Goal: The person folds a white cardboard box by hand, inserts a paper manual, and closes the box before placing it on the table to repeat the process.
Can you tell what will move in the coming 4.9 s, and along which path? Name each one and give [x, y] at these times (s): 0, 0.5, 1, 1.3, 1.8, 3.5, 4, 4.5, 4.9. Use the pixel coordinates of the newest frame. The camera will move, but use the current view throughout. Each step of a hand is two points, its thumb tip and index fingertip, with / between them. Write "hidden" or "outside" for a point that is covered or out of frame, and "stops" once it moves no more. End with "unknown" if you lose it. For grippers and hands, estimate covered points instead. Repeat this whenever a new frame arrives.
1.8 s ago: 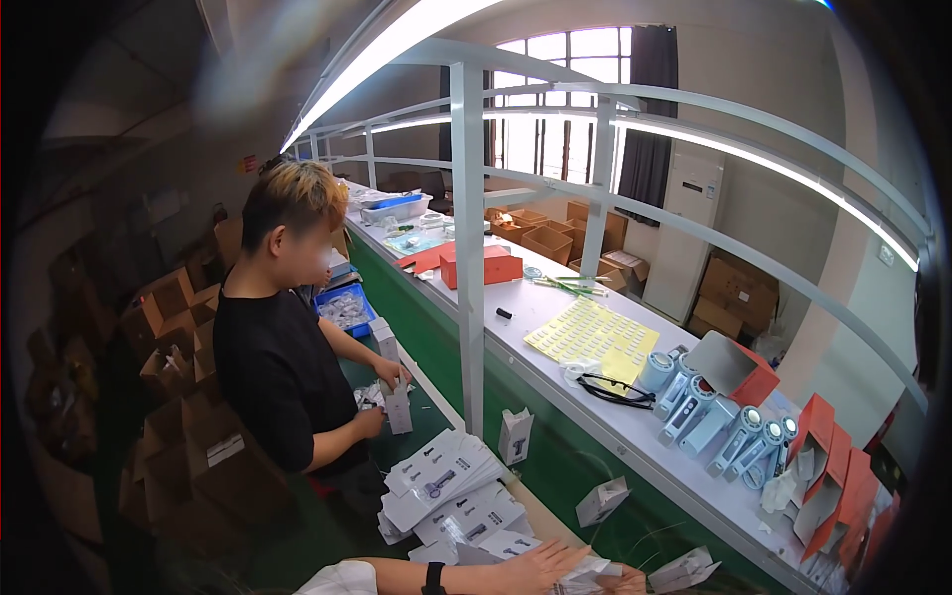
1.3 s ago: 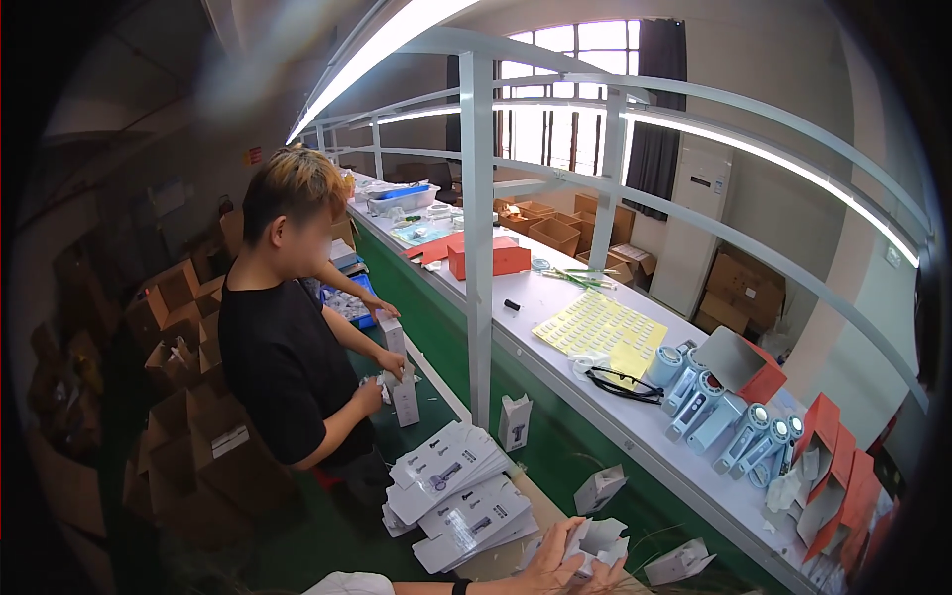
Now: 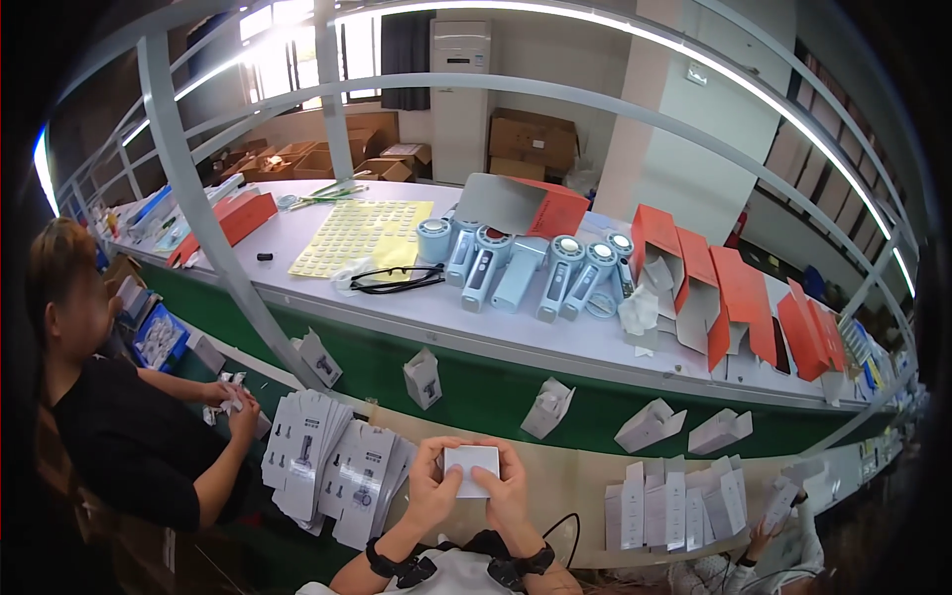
white cardboard box: [472, 470] [483, 475] [512, 473] [598, 495] hidden hidden hidden hidden [607, 511]
white cardboard box: hidden hidden [368, 476] [356, 478] [372, 480] [463, 483] [470, 479] [474, 481] [474, 473]
left hand: [460, 469]/[458, 444] [480, 479]/[473, 445] [449, 510]/[430, 459] [382, 496]/[350, 463] [408, 499]/[374, 454] [458, 481]/[453, 452] [474, 475]/[476, 450] [488, 488]/[474, 442] [480, 507]/[463, 464]
right hand: [474, 470]/[482, 445] [499, 460]/[491, 441] [535, 487]/[531, 474] [582, 534]/[599, 513] [559, 481]/[557, 474] [495, 470]/[484, 440] [483, 470]/[479, 441] [504, 455]/[484, 426] [501, 446]/[484, 435]

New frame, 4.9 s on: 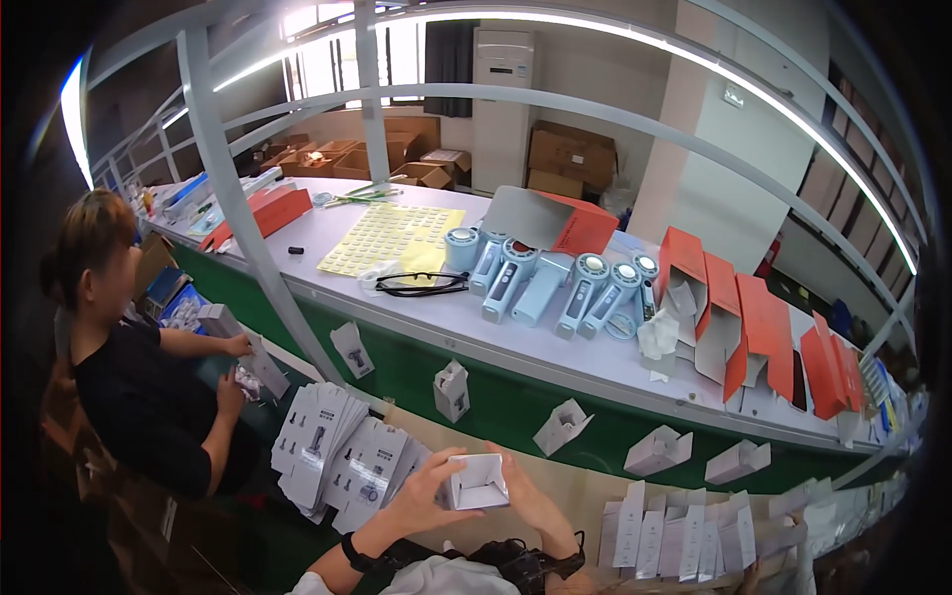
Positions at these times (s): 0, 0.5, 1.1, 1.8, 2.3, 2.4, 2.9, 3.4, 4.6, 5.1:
white cardboard box: [478, 480] [474, 496] [457, 498] [448, 492] [448, 491] [450, 492] [452, 495] [453, 490] [454, 466] [456, 498]
left hand: [479, 514]/[469, 471] [478, 526]/[478, 481] [467, 498]/[468, 478] [465, 528]/[467, 476] [467, 526]/[454, 482] [466, 529]/[456, 485] [452, 528]/[459, 493] [458, 528]/[460, 501] [425, 471]/[408, 436] [414, 465]/[435, 466]
right hand: [508, 457]/[494, 445] [511, 469]/[479, 471] [491, 475]/[485, 468] [473, 497]/[482, 468] [482, 481]/[470, 461] [478, 486]/[466, 466] [474, 491]/[470, 475] [470, 494]/[479, 473] [539, 487]/[527, 476] [481, 529]/[465, 510]

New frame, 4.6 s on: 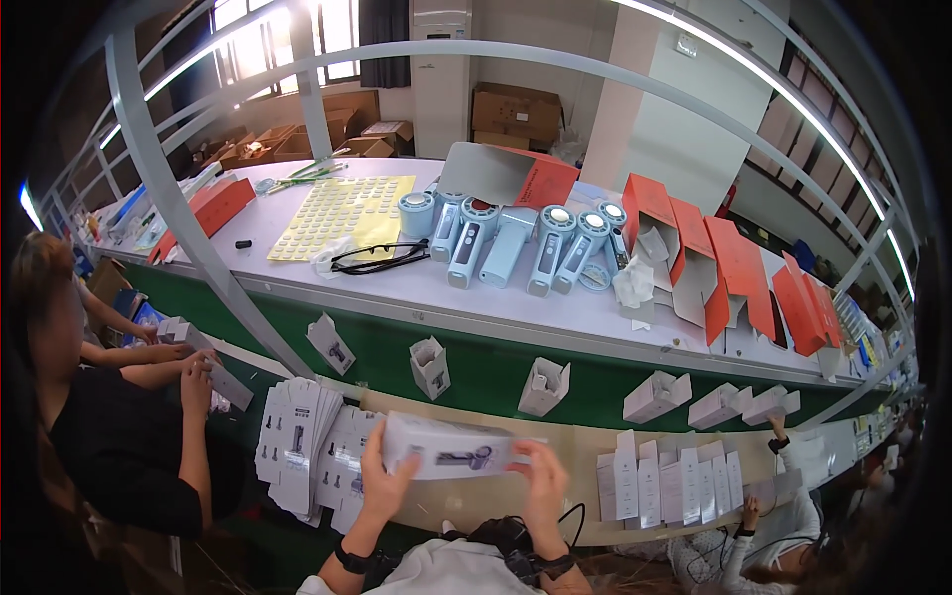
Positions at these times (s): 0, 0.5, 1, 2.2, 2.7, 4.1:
white cardboard box: [449, 449] [445, 480] [501, 507] [495, 460] [661, 484] [632, 480]
white cardboard box: [351, 469] [351, 469] [351, 469] [351, 469] [349, 461] [460, 456]
left hand: [416, 456]/[391, 422] [401, 448]/[423, 446] [445, 457]/[455, 469] [492, 516]/[506, 498] [368, 479]/[342, 449] [480, 493]/[431, 439]
right hand: [535, 453]/[521, 443] [486, 507]/[466, 490] [491, 502]/[483, 490] [533, 469]/[513, 449] [643, 519]/[666, 490] [492, 454]/[483, 426]

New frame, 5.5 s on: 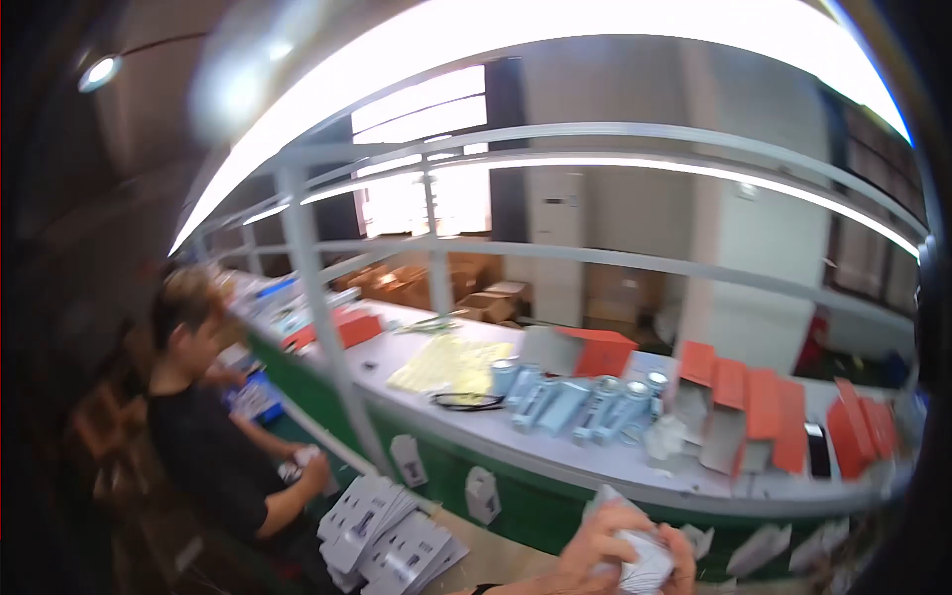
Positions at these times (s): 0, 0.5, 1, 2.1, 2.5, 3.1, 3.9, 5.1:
white cardboard box: [634, 547] [562, 547] [423, 502] [529, 579] outside outside stops
white cardboard box: [405, 553] [405, 553] [405, 553] [405, 553] [405, 548] [455, 558] [437, 530] [459, 547]
left hand: [629, 593]/[641, 576] [546, 556]/[562, 537] [450, 528]/[449, 513] outside/[474, 556] [406, 578]/[390, 541] outside/[462, 557] [475, 565]/[443, 525] [461, 554]/[443, 527]
right hand: [651, 587]/[663, 538] [587, 570]/[593, 531] [464, 533]/[473, 509] [535, 594]/[548, 580] outside [490, 559]/[482, 555] [491, 549]/[487, 525] [496, 557]/[497, 546]

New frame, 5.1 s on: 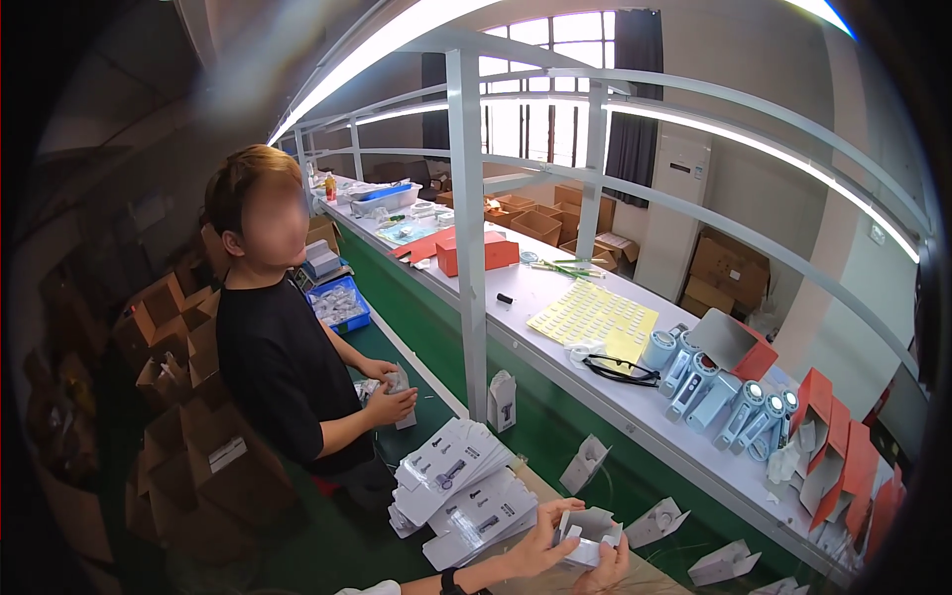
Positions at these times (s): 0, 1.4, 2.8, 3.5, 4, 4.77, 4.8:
white cardboard box: [589, 535] [592, 540] outside stops
white cardboard box: [480, 521] [480, 521] [555, 558] [556, 559] [593, 548] stops
left hand: [581, 540]/[573, 507] [580, 538]/[592, 518] [541, 579]/[572, 557] outside/[594, 546] [594, 569]/[580, 517] [574, 551]/[584, 526] [574, 551]/[586, 527]
right hand: [601, 544]/[600, 531] [594, 543]/[608, 523] [625, 561]/[616, 562] [591, 569]/[587, 553] [620, 550]/[614, 531] [599, 552]/[612, 527] [598, 553]/[612, 527]

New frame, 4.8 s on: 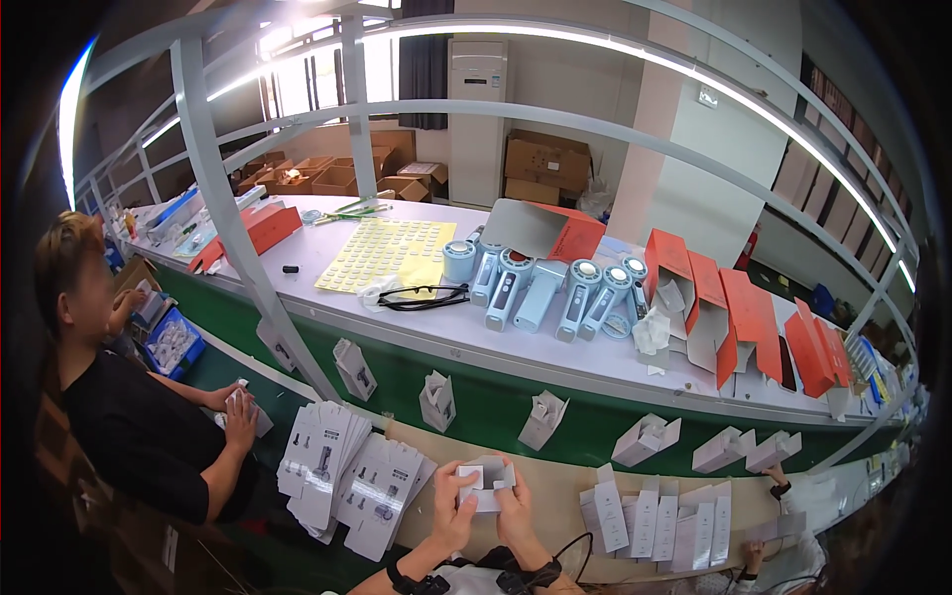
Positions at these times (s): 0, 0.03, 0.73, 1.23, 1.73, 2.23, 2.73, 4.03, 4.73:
white cardboard box: [483, 485] [484, 484] [479, 485] [480, 486] [483, 499] [482, 502] [618, 509] stops
white cardboard box: [378, 494] [378, 494] [378, 494] [378, 494] [378, 494] [378, 494] [375, 484] [481, 475] [481, 484]
left hand: [466, 494]/[461, 465] [467, 494]/[464, 466] [468, 485]/[466, 463] [474, 485]/[464, 457] [488, 518]/[476, 474] [506, 552]/[514, 505] [405, 509]/[384, 478] [474, 487]/[454, 457] [469, 486]/[468, 467]
right hand: [493, 484]/[494, 453] [492, 485]/[494, 453] [490, 492]/[490, 462] [482, 489]/[488, 459] [504, 468]/[488, 457] [519, 493]/[506, 493] [613, 504]/[608, 496] [496, 479]/[502, 453] [487, 486]/[487, 460]

